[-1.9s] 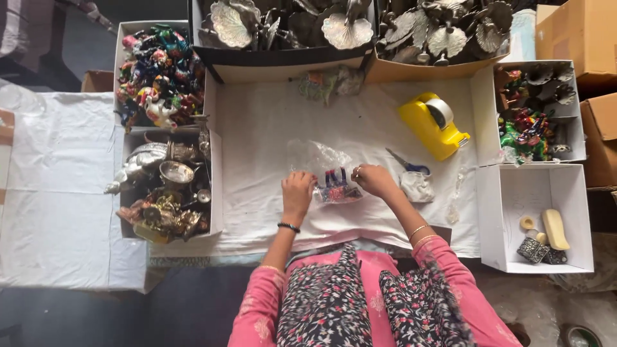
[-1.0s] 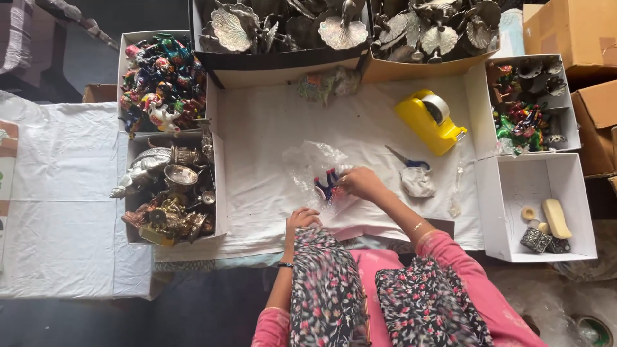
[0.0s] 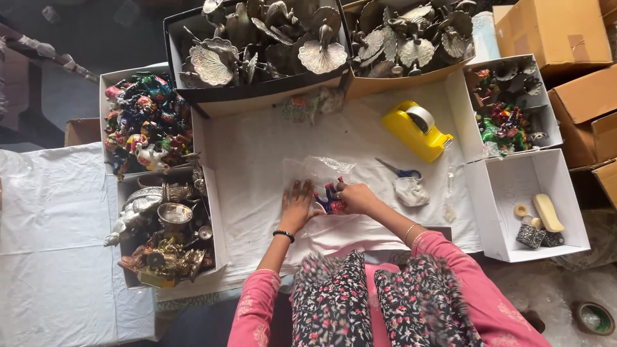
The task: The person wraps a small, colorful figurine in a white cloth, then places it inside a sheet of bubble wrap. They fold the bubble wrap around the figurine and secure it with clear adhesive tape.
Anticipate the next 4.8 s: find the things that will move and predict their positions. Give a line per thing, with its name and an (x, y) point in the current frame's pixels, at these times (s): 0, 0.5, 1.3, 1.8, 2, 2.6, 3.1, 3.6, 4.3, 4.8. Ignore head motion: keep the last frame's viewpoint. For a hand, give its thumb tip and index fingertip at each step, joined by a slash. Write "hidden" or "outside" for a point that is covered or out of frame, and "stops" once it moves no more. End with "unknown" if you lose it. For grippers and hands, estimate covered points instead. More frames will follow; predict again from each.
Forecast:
left hand: (324, 215)/(309, 184) (334, 204)/(327, 185) (331, 198)/(326, 193) (311, 228)/(310, 227) (303, 223)/(301, 223) (307, 207)/(306, 197) (307, 207)/(303, 196) (326, 205)/(322, 201) (324, 212)/(320, 210) (314, 235)/(312, 228)
right hand: (344, 212)/(335, 199) (341, 210)/(337, 197) (345, 193)/(345, 189) (345, 192)/(345, 189) (348, 194)/(344, 183) (356, 185)/(351, 182) (359, 189)/(354, 187) (349, 185)/(345, 186) stops

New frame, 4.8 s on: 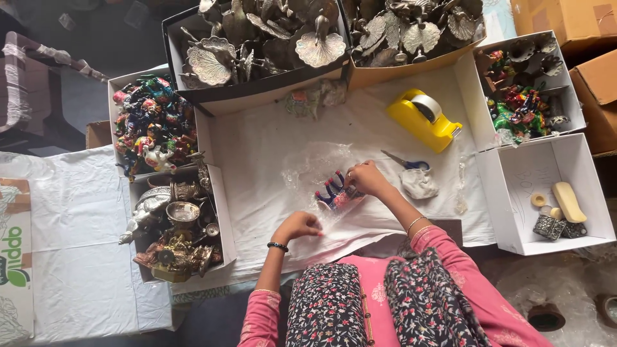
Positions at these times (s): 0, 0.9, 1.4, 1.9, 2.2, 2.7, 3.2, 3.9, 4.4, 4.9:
small colorful elephant figurine: (337, 196) (346, 192) (343, 190) (347, 189) (344, 189) (343, 195) (343, 191) (344, 191) (346, 193) (349, 191)
clear bubble wrap sheet: (321, 178) (320, 178) (326, 181) (339, 182) (339, 184) (339, 190) stops
left hand: (320, 234)/(318, 226) (335, 198)/(337, 192) (327, 195)/(324, 172) (334, 184)/(329, 162) (329, 189)/(332, 185) (323, 204)/(327, 197) (320, 208)/(322, 203) (328, 203)/(319, 200) (335, 193)/(327, 176) (344, 202)/(337, 184)
right hand: (354, 184)/(347, 188) (331, 176)/(329, 165) (315, 152)/(320, 155) (345, 176)/(344, 176) (354, 189)/(347, 182) (361, 184)/(347, 187) (360, 181)/(349, 181) (358, 179)/(352, 178) (355, 181)/(348, 184) (361, 180)/(348, 182)

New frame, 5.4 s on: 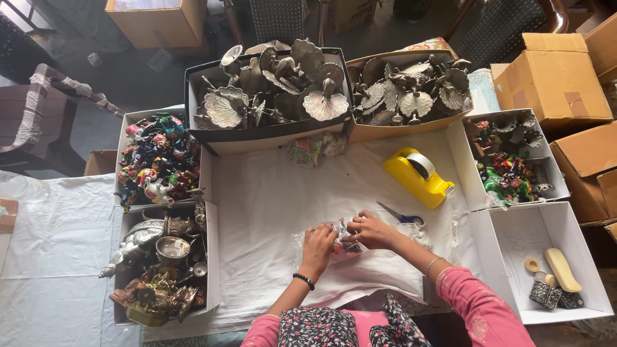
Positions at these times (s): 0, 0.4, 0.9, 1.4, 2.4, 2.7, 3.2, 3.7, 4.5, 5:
clear bubble wrap sheet: (340, 237) (338, 236) (336, 230) (330, 223) (326, 218) (326, 217) (323, 214) (328, 225) (332, 239) (333, 242)
left hand: (333, 247)/(335, 234) (325, 240)/(322, 229) (314, 222)/(314, 217) (320, 194)/(312, 184) (311, 171)/(305, 170) (305, 169)/(302, 169) (296, 174)/(294, 174) (293, 212)/(293, 210) (300, 249)/(296, 251) (305, 256)/(302, 244)
right hand: (356, 240)/(343, 243) (352, 240)/(348, 238) (344, 232)/(343, 213) (328, 193)/(327, 179) (326, 211)/(316, 202) (326, 208)/(316, 202) (328, 204)/(323, 199) (362, 205)/(362, 202) (372, 237)/(367, 242) (370, 247)/(366, 240)

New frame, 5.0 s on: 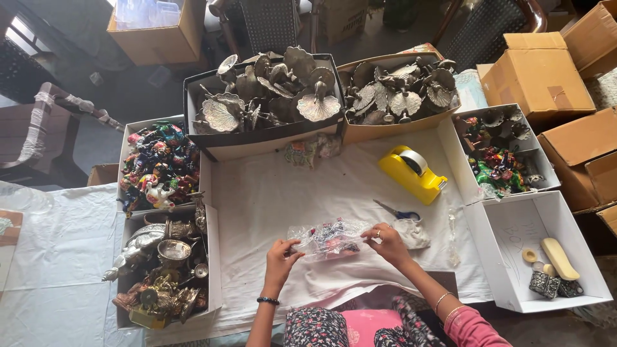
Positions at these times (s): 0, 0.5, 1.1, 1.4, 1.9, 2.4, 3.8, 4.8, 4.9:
small colorful elephant figurine: (334, 243) (334, 243) (333, 243) (338, 244) (333, 243) (330, 244) (331, 225) stops
clear bubble wrap sheet: (330, 239) (327, 242) (329, 239) (331, 238) (325, 236) (332, 228) (334, 220) stops
left hand: (302, 253)/(299, 241) (296, 244)/(291, 241) (319, 254)/(307, 225) (322, 236)/(326, 231) (325, 247)/(327, 242) (326, 231)/(325, 226) (338, 243)/(337, 228) stops
right hand: (366, 243)/(362, 236) (360, 250)/(369, 243) (354, 233)/(351, 233) (359, 240)/(357, 238) (342, 250)/(338, 241) (338, 245)/(338, 240) (428, 202)/(425, 197) (439, 175)/(443, 166) (441, 179)/(448, 167)

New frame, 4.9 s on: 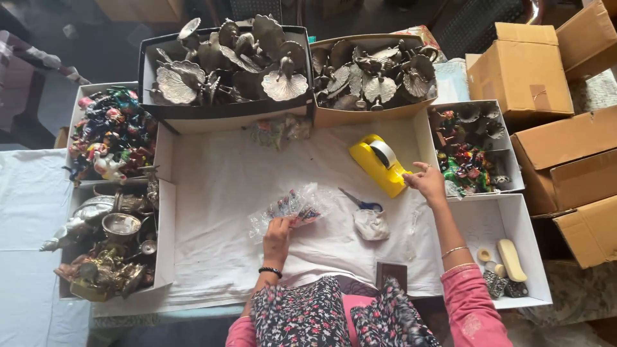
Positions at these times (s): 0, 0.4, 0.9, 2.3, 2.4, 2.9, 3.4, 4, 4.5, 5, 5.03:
left hand: (289, 231)/(291, 219) (291, 232)/(290, 222) (291, 232)/(291, 216) (289, 223)/(297, 213) (288, 223)/(297, 213) (288, 225)/(295, 214) (286, 231)/(277, 213) (278, 257)/(278, 258) (273, 253)/(277, 250) (277, 254)/(282, 246) (277, 255)/(282, 246)
right hand: (404, 176)/(414, 165) (411, 187)/(416, 176) (413, 185)/(418, 173) (298, 224)/(323, 195) (296, 223)/(315, 195) (294, 224)/(308, 205) (297, 220)/(316, 195) (296, 261)/(287, 249) (289, 254)/(287, 244) (295, 257)/(291, 250) (295, 255)/(292, 249)

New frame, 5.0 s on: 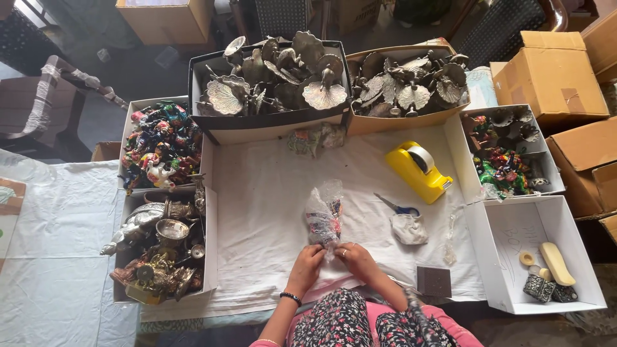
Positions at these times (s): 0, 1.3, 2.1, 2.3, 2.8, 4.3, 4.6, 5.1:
piece of clear tape: hidden hidden hidden hidden hidden (448, 180) (451, 187) (431, 212)
left hand: (320, 259)/(325, 251) (330, 254)/(328, 241) (336, 244)/(318, 226) (331, 242)/(315, 230) (329, 238)/(325, 232) (328, 232)/(322, 222) stops
right hand: (338, 259)/(334, 253) (339, 252)/(337, 230) (331, 234)/(331, 226) (330, 235)/(334, 227) (335, 231)/(333, 223) (449, 181)/(452, 174) (451, 188)/(459, 179) (422, 220)/(428, 210)

